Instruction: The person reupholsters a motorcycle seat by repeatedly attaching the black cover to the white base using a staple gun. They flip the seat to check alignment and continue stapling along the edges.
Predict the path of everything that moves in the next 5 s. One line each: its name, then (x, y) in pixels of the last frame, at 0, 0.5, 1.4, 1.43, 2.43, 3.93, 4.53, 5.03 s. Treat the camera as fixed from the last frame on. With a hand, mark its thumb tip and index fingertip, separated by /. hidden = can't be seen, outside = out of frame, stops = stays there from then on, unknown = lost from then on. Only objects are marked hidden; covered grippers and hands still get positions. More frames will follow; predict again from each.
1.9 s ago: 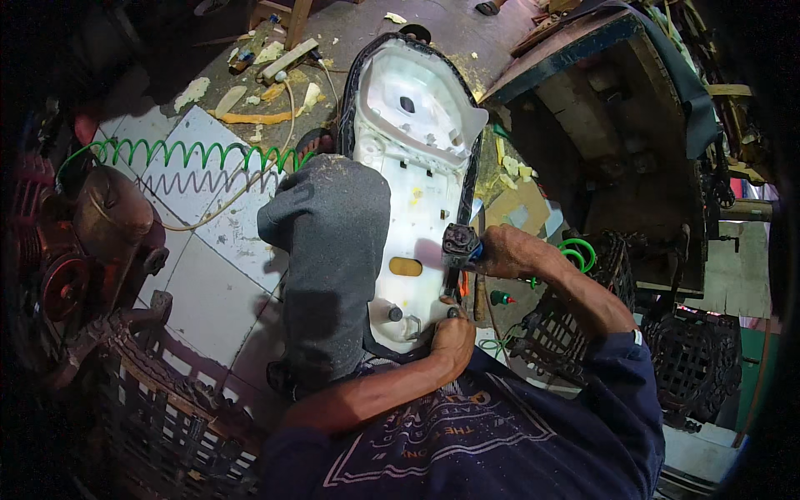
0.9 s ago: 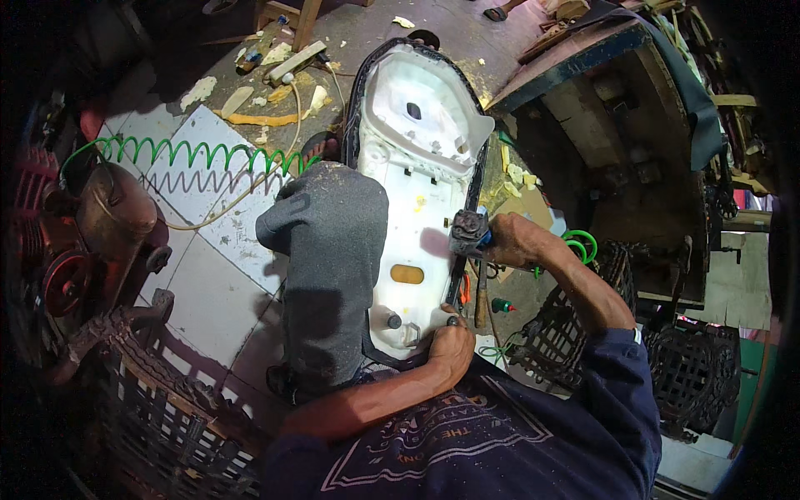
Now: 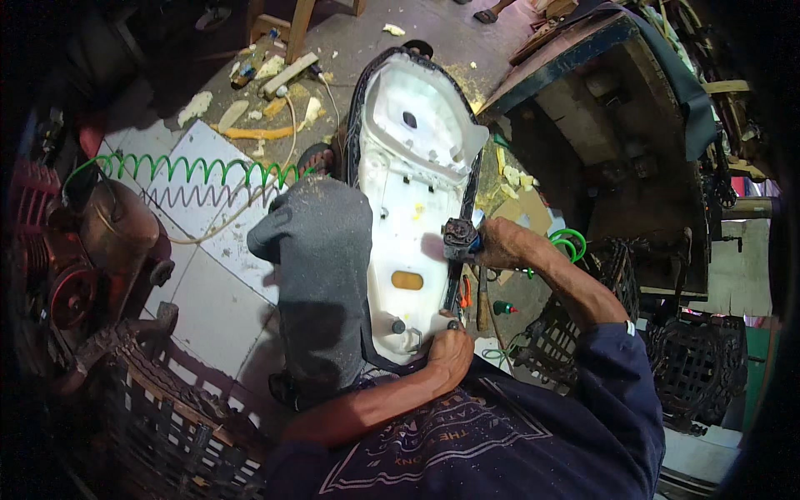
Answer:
motorcycle seat with white base and black cover: (415, 214) (413, 214) (409, 218) (410, 214) (397, 211) (408, 209) (486, 283) (436, 244)
blue and gray pneumatic staple gun: (464, 239) (469, 228) (478, 260) (477, 255) hidden hidden hidden (502, 340)
left hand: (457, 343)/(453, 311) (457, 340)/(449, 308) (453, 346)/(445, 315) (453, 345)/(446, 314) (442, 262)/(430, 259) (342, 199)/(351, 188) (597, 368)/(583, 349) (550, 227)/(511, 224)
right hand: (477, 254)/(491, 245) (478, 246)/(494, 237) (488, 279)/(495, 269) (485, 277)/(493, 267) (415, 355)/(429, 350) (444, 254)/(442, 234) (474, 294)/(456, 274) (556, 282)/(555, 274)

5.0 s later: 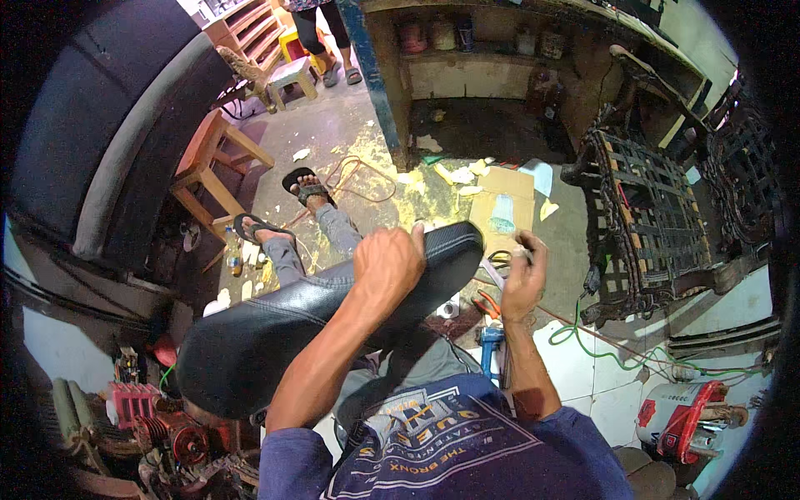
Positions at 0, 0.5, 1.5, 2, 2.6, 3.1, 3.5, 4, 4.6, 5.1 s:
motorcycle seat with white base and black cover: (328, 317) (339, 355) (343, 370) (358, 377) stops
blue and gray pneumatic staple gun: (491, 340) (491, 340) (476, 286) (403, 276) (401, 281) (389, 285) (401, 289) (396, 300) (394, 314) (391, 323)
left hand: (421, 227)/(399, 251) (420, 300)/(414, 270) (430, 319)/(424, 307) (443, 323)/(438, 319) (447, 331)/(439, 322) (455, 342)/(445, 323) (452, 356)/(439, 333) (447, 370)/(437, 347) (450, 372)/(440, 348) (449, 385)/(441, 362)
right hand: (507, 250)/(506, 242) (428, 248)/(436, 247) (492, 312)/(494, 313) (449, 299)/(455, 283) (448, 300)/(455, 288) (432, 304)/(450, 292) (443, 310)/(458, 298) (444, 320)/(459, 312) (442, 332)/(459, 323) (440, 340)/(462, 329)

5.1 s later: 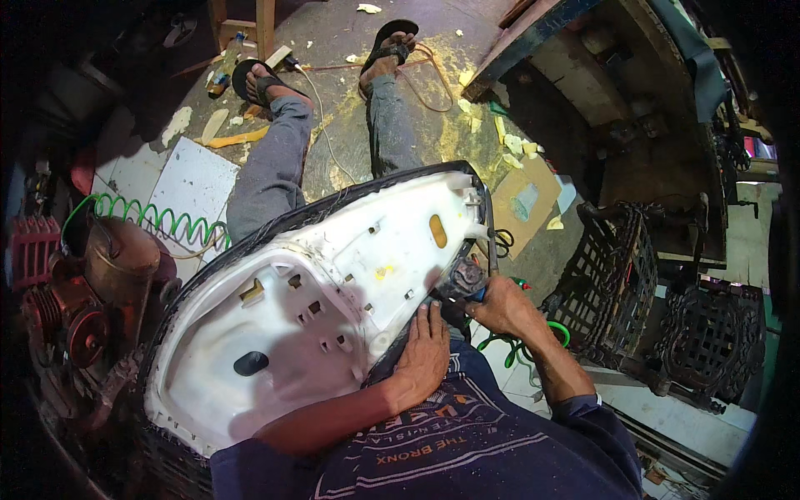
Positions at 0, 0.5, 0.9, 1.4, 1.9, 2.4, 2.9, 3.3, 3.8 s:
motorcycle seat with white base and black cover: (330, 297) (331, 300) (333, 300) (335, 302) (326, 300) (324, 302) (332, 271) (357, 283) (359, 277)
blue and gray pneumatic staple gun: (465, 281) (455, 295) (453, 298) (449, 309) (448, 312) (445, 316) (473, 285) (453, 290) (449, 299)
left hand: (439, 347)/(437, 319) (435, 365)/(427, 333) (435, 363)/(429, 334) (432, 378)/(419, 348) (301, 264)/(278, 208) (296, 282)/(277, 207) (311, 239)/(304, 163) (324, 263)/(314, 184) (323, 268)/(320, 186)
right hand: (467, 306)/(487, 303) (465, 319)/(475, 309) (462, 324)/(473, 314) (454, 335)/(467, 326) (452, 339)/(462, 329) (446, 344)/(461, 337) (470, 314)/(484, 310) (456, 315)/(463, 306) (454, 323)/(462, 310)

